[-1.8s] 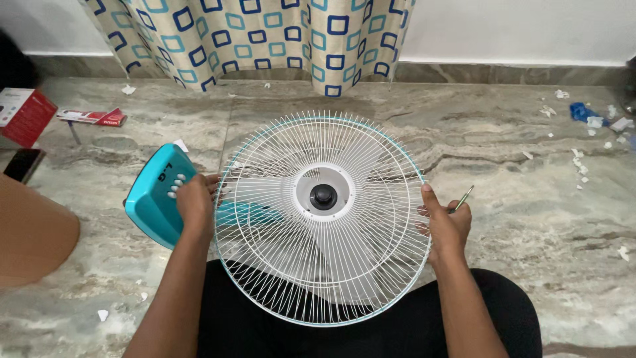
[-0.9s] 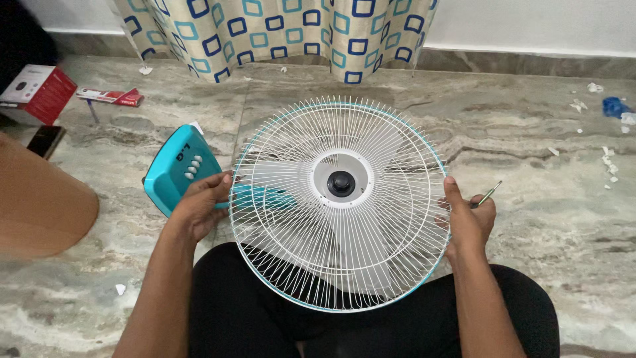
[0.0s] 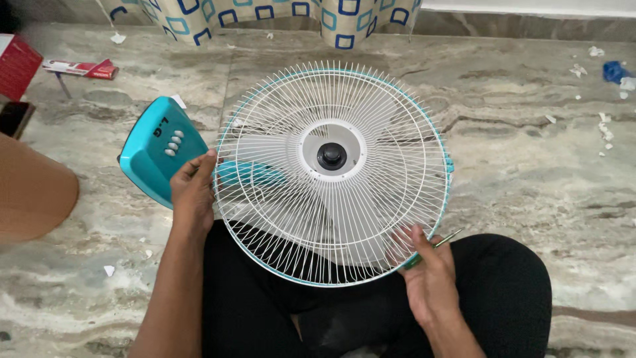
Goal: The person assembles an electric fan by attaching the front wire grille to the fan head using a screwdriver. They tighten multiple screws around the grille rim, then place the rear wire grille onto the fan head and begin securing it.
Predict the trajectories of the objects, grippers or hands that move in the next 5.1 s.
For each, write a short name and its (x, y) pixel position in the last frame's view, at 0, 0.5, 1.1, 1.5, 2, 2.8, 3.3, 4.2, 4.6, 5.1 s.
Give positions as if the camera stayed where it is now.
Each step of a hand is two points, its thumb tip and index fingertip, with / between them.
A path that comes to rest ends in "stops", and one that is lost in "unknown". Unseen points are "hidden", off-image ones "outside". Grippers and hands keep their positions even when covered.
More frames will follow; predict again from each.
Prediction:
green-handled screwdriver: (433, 248) (399, 276) (403, 278) (399, 277) (402, 276) (405, 271) (407, 264) (409, 268) (341, 224) (250, 166)
left hand: (211, 153)/(214, 157) (208, 153)/(217, 163) (204, 152)/(218, 171) (199, 153)/(221, 163) (199, 161)/(223, 166) (240, 228)/(238, 213) (263, 242)/(254, 219) (269, 248)/(259, 224) (269, 249)/(258, 228) (276, 253)/(269, 224)
right hand: (417, 229)/(416, 223) (391, 261)/(388, 251) (397, 258)/(391, 253) (382, 266)/(390, 253) (351, 273)/(391, 260) (359, 271)/(392, 256) (362, 264)/(395, 247) (364, 269)/(396, 253) (310, 268)/(352, 245) (240, 217)/(266, 167)

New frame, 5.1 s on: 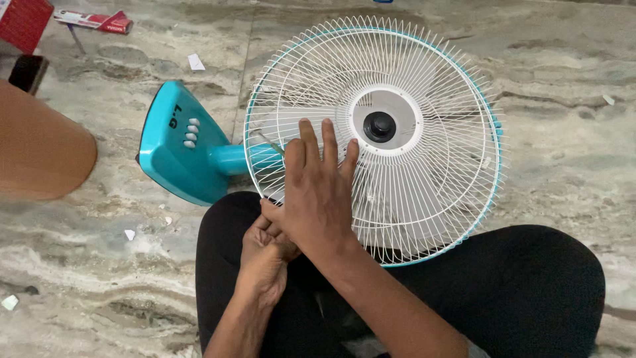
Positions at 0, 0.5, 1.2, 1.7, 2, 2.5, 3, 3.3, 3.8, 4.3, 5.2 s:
teal table fan with white wire grille: (359, 137) (362, 135) (362, 136) (361, 138) (360, 137) (363, 138) (352, 136) (355, 143) (354, 144) (352, 147) (353, 152)
green-handled screwdriver: (274, 146) (288, 152) (293, 159) (293, 164) (296, 171) (300, 177) (395, 128) (394, 143) (394, 154) (390, 165) (485, 82)
left hand: (301, 240)/(292, 208) (291, 235)/(295, 216) (247, 139)/(257, 123) (252, 151)/(264, 118) (252, 161)/(267, 127) (253, 157)/(257, 124) (229, 105)/(246, 122) (245, 110)/(244, 105) (279, 51)/(289, 55) (284, 62)/(289, 63) (285, 63)/(291, 66)
right hand: (263, 204)/(294, 148) (272, 203)/(301, 152) (272, 206)/(306, 132) (275, 212)/(306, 138) (278, 217)/(308, 139) (277, 219)/(309, 147) (339, 168)/(393, 114) (344, 180)/(396, 141) (347, 190)/(389, 154) (348, 195)/(394, 148) (471, 72)/(459, 71)

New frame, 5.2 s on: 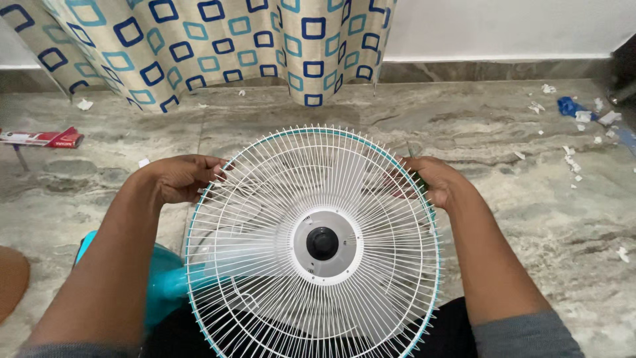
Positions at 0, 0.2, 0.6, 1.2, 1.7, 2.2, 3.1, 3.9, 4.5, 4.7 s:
teal table fan with white wire grille: (303, 250) (302, 250) (301, 251) (300, 254) (301, 255) (299, 250) (309, 243) (298, 231) stops
green-handled screwdriver: (415, 171) (410, 165) (403, 143) (394, 142) (399, 142) (415, 151) (443, 189) (443, 231) stops
left hand: (226, 171)/(233, 172) (227, 170)/(231, 173) (227, 176)/(226, 175) (222, 177)/(232, 174) (218, 178)/(233, 173) (220, 177)/(230, 175) (450, 211)/(451, 155) (429, 183)/(415, 190) stops
right hand: (402, 163)/(392, 162) (398, 168)/(393, 161) (400, 166)/(397, 148) (400, 169)/(391, 148) (397, 168)/(396, 147) (395, 160)/(409, 153) (451, 161)/(436, 167) (449, 239)/(444, 235) stops

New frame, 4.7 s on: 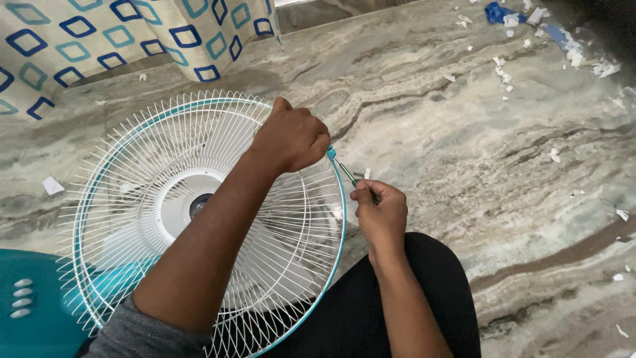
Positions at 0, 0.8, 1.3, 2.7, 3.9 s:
right hand: (357, 184)/(353, 184) (353, 186)/(357, 176) (351, 186)/(348, 180) (346, 187)/(350, 176) (340, 189)/(367, 171)

